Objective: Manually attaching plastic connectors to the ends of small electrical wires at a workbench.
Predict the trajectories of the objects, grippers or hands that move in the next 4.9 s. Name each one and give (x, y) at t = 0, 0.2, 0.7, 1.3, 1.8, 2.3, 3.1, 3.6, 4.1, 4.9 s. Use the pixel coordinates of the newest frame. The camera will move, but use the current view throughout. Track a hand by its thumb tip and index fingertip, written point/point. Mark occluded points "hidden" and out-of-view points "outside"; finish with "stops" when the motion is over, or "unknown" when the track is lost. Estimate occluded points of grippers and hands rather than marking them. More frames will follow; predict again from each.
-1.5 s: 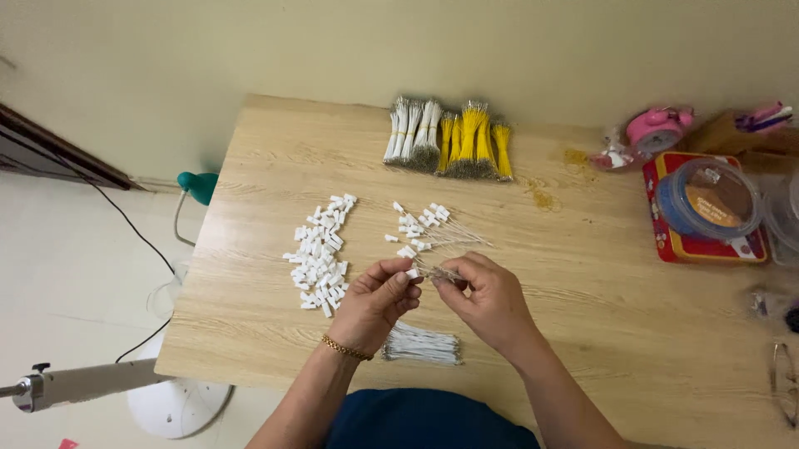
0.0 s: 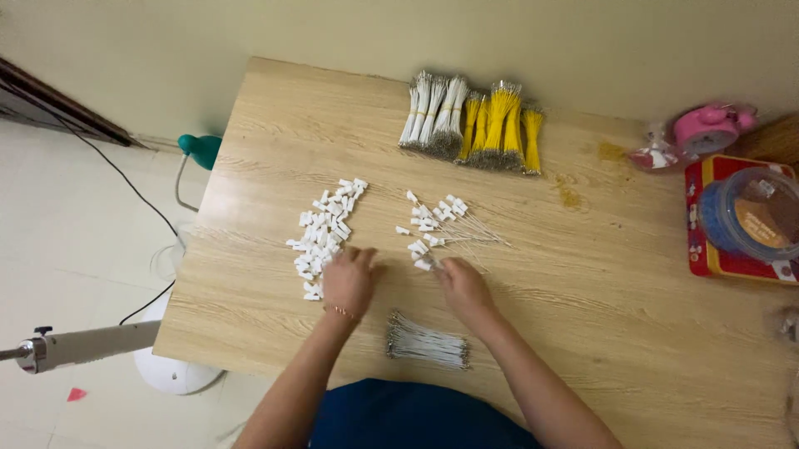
small bunch of white wires: (439, 263) (442, 259) (460, 257) (458, 268) (468, 273) (464, 280) (445, 275) (451, 258) (459, 260) (469, 268)
white plastic connector: hidden hidden hidden (423, 256) (424, 263) (429, 266) (428, 273) (420, 260) (420, 260) hidden
left hand: (380, 266)/(375, 250) (351, 261)/(349, 262) (408, 258)/(407, 246) (422, 262)/(426, 267) (419, 265)/(424, 250) (415, 264)/(419, 256) (422, 268)/(419, 268) (357, 270)/(355, 267) (397, 257)/(393, 247) (421, 263)/(428, 252)
right hand: (442, 279)/(439, 275) (451, 267)/(445, 262) (453, 264)/(450, 249) (447, 275)/(442, 275) (452, 281)/(452, 273) (448, 285)/(449, 287) (441, 284)/(442, 286) (454, 264)/(450, 265) (449, 270)/(445, 261) (450, 277)/(447, 269)

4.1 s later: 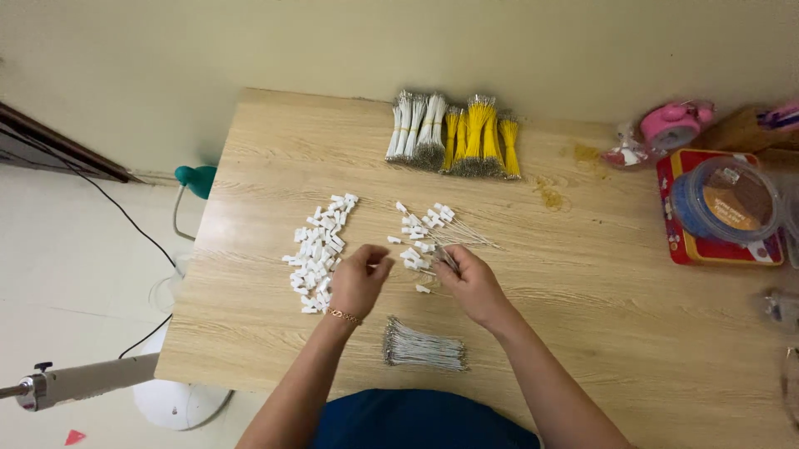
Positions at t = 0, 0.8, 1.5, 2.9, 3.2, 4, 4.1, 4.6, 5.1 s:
small bunch of white wires: (447, 258) (455, 262) (449, 267) (430, 276) (429, 274) (446, 265) (449, 269) (444, 278) (444, 278)
white plastic connector: hidden (422, 262) (411, 263) (409, 268) (412, 275) (415, 276) (415, 276) hidden hidden
white plastic connector: hidden hidden hidden (360, 273) (363, 273) (370, 274) (370, 280) (415, 274) (417, 274)
left hand: (390, 263)/(386, 254) (411, 262)/(417, 252) (391, 249)/(405, 261) (407, 256)/(405, 275) (402, 272)/(384, 266) (376, 285)/(365, 273) (375, 286)/(365, 277) (414, 280)/(409, 267) (409, 276)/(412, 266)
right hand: (438, 268)/(434, 261) (437, 271)/(435, 265) (432, 276)/(433, 270) (426, 285)/(430, 278) (432, 285)/(428, 282) (435, 274)/(434, 271) (435, 278)/(436, 277) (430, 290)/(432, 284) (436, 289)/(437, 284)

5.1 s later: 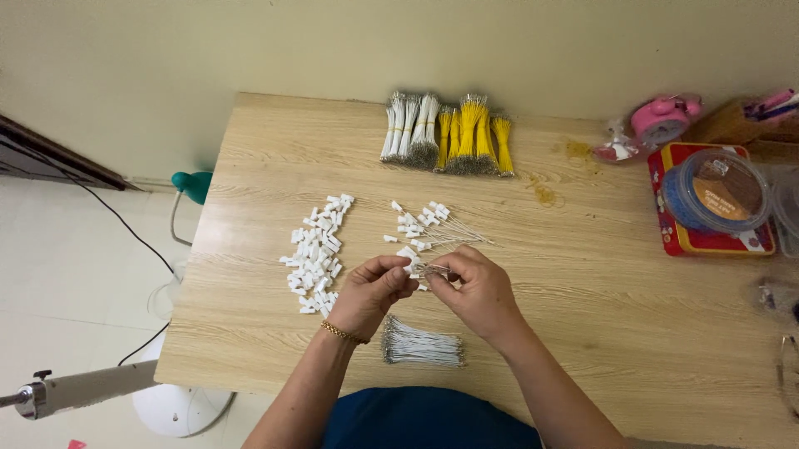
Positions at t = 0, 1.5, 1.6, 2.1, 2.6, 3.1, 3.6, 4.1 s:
small bunch of white wires: (437, 269) (430, 272) (429, 271) (450, 257) (430, 265) stops
left hand: (403, 270)/(406, 260) (365, 285)/(368, 273) (350, 288)/(357, 278) (359, 288)/(363, 283) (384, 257)/(404, 255) (384, 256)/(405, 257) (391, 251)/(408, 256) (396, 250)/(410, 254)
right hand: (429, 280)/(430, 276) (436, 279)/(430, 277) (438, 275)/(432, 269) (440, 262)/(440, 255) (422, 271)/(418, 268) (421, 279)/(425, 275) (423, 276)/(424, 272) (426, 271)/(427, 270)

